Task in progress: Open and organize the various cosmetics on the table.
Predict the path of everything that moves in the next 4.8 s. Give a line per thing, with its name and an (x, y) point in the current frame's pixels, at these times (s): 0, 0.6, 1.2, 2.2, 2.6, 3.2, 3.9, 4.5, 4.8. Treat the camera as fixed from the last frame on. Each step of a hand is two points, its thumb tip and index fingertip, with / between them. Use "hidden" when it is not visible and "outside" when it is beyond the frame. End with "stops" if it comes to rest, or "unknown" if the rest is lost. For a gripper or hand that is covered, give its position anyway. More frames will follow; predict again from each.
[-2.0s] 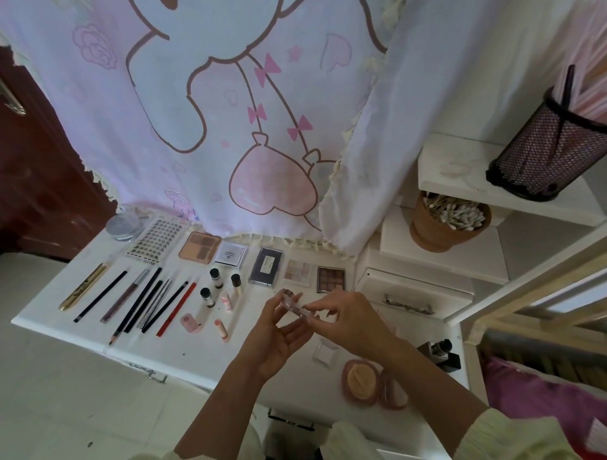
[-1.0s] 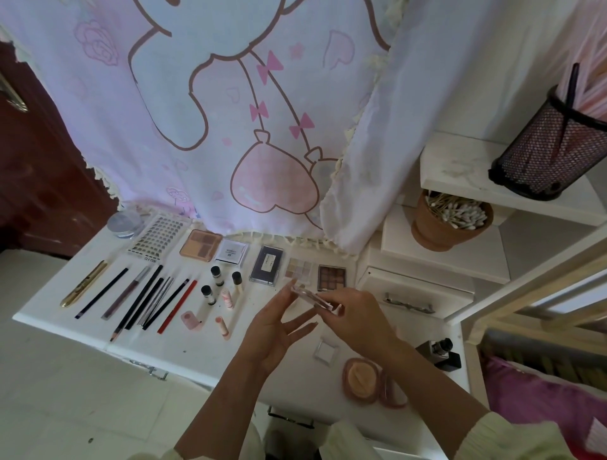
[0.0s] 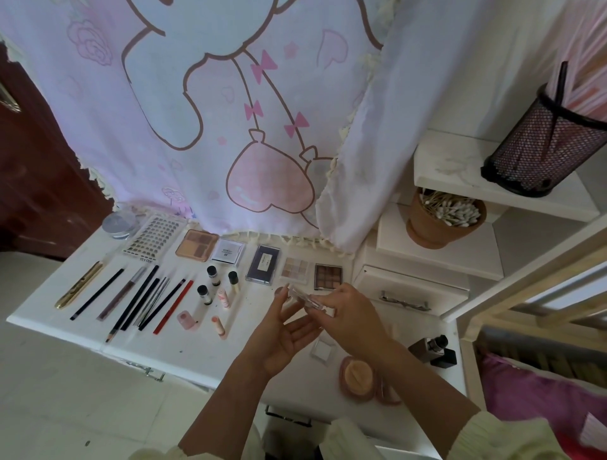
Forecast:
clear-lidded red and brown makeup palette: (305, 299) (301, 304) (306, 312) (312, 313) (311, 309) (288, 342) (285, 348) (291, 355) (292, 353)
left hand: (291, 289)/(313, 300) (298, 294)/(310, 298) (302, 301)/(310, 301) (306, 300)/(314, 302) (310, 298)/(322, 301) (277, 328)/(291, 336) (272, 346)/(265, 344) (279, 347)/(274, 345) (279, 338)/(276, 339)
right hand: (307, 302)/(301, 291) (304, 308)/(297, 302) (304, 322)/(297, 319) (309, 322)/(302, 318) (311, 315)/(303, 312) (319, 315)/(314, 316) (299, 316)/(295, 319) (295, 323)/(304, 327) (297, 320)/(296, 319)

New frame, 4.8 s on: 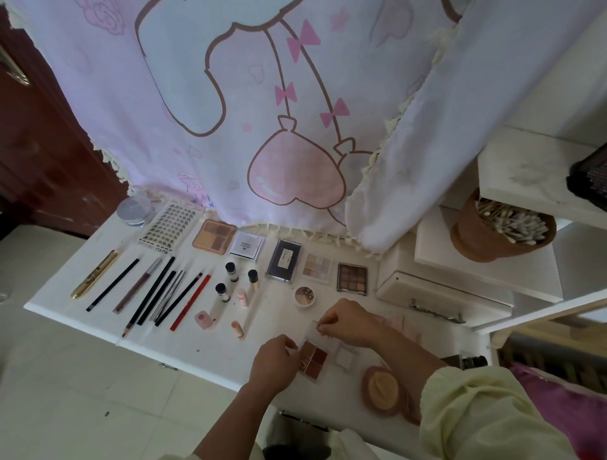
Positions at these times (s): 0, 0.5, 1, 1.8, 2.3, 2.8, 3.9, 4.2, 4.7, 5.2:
clear-lidded red and brown makeup palette: (312, 360) (309, 373) (310, 379) stops
round concealer pot: (303, 298) (303, 298) (303, 298) (306, 306) (305, 311) (313, 317) (319, 306) (320, 310) (317, 307) (315, 295)
round concealer lid with black lettering: (303, 295) (303, 295) (303, 295) (307, 304) (312, 310) (319, 316) (328, 304) (330, 307) (327, 302) (356, 267)
left hand: (299, 345)/(296, 345) (293, 356)/(294, 359) (290, 349)/(294, 350) (282, 312)/(291, 309) (295, 298)/(301, 316) (309, 308)/(321, 325) (316, 292)/(335, 304) (317, 291)/(336, 303) (314, 288)/(336, 301) (312, 282)/(323, 291)
right hand: (320, 327)/(318, 325) (316, 343)/(315, 341) (314, 327)/(313, 327) (295, 314)/(302, 294) (303, 325)/(302, 294) (307, 328)/(310, 303) (316, 317)/(317, 297) (317, 325)/(314, 292) (316, 324)/(315, 276) (347, 270)/(348, 249)

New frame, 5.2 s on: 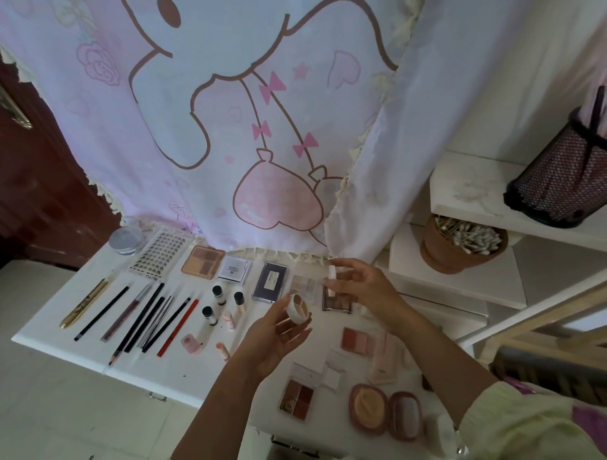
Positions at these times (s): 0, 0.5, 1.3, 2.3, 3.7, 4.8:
round concealer pot: (297, 309) (295, 335) (299, 343) (312, 362) stops
round concealer lid with black lettering: (332, 280) (336, 312) (317, 335) (320, 339) stops
black nine-pan eyeshadow palette: (337, 301) (337, 301) (337, 301) (337, 301) (320, 287) (319, 319)
left hand: (293, 297)/(305, 306) (293, 320)/(295, 329) (294, 319)/(295, 327) (296, 320)/(301, 328) (292, 306)/(299, 308) (313, 292)/(331, 320)
right hand: (324, 283)/(326, 264) (334, 305)/(326, 307) (330, 324)/(326, 322) (333, 316)/(332, 310) (317, 310)/(324, 276) (322, 329)/(318, 303)

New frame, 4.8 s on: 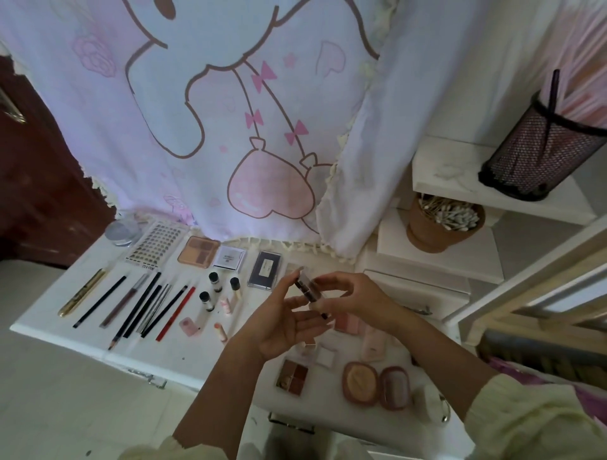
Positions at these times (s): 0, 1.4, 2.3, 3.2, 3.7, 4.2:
black nine-pan eyeshadow palette: (311, 295) (311, 282) (300, 288) (315, 291) (321, 295) (315, 261)
left hand: (305, 270)/(323, 299) (323, 303)/(311, 256) (297, 268)/(317, 284) (309, 265)/(324, 282) (316, 272)/(333, 287) (321, 238)/(330, 263)
right hand: (314, 304)/(310, 282) (316, 276)/(316, 277) (309, 291)/(299, 287) (316, 301)/(304, 293) (328, 297)/(324, 293) (343, 243)/(340, 243)

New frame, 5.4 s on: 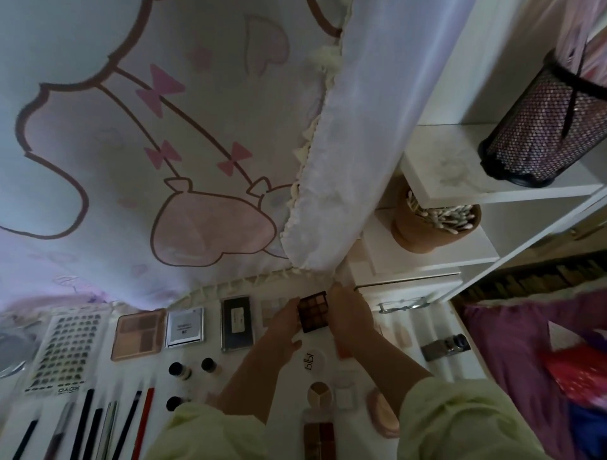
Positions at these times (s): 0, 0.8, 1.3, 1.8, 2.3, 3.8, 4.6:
black nine-pan eyeshadow palette: (314, 311) (316, 316) (317, 320) stops
white pastel eyeshadow palette: (273, 311) (273, 311) (273, 311) (273, 311) (275, 309) (344, 317) (348, 317)
left hand: (301, 299)/(305, 306) (291, 293)/(295, 297) (267, 308)/(269, 309) (268, 312)/(255, 305) (266, 311)/(266, 315) (324, 317)/(332, 333) (334, 297)/(363, 333)
right hand: (337, 299)/(334, 296) (327, 291)/(323, 291) (282, 329)/(287, 292) (285, 333)/(281, 283) (278, 323)/(287, 306) (335, 297)/(328, 303) (344, 289)/(336, 293)

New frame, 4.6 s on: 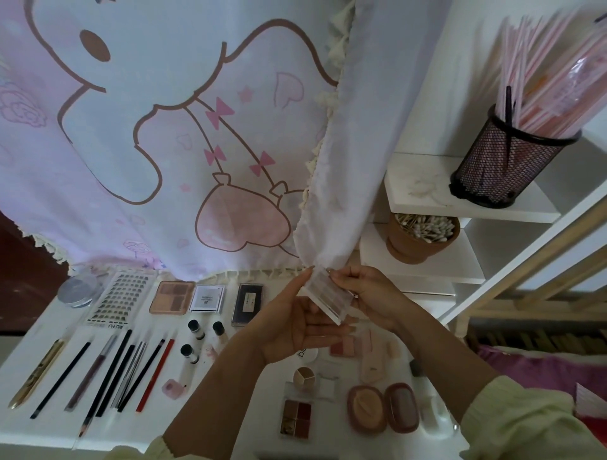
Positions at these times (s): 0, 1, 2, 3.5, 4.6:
white pastel eyeshadow palette: (328, 295) (314, 294) (310, 289) (285, 318) (290, 314)
left hand: (315, 270)/(339, 311) (305, 272)/(322, 282) (302, 266)/(323, 280) (273, 324)/(280, 322) (271, 310)/(275, 301)
right hand: (329, 273)/(324, 277) (314, 303)/(297, 283) (313, 293)/(301, 273) (299, 281)/(297, 287) (295, 292)/(293, 284)

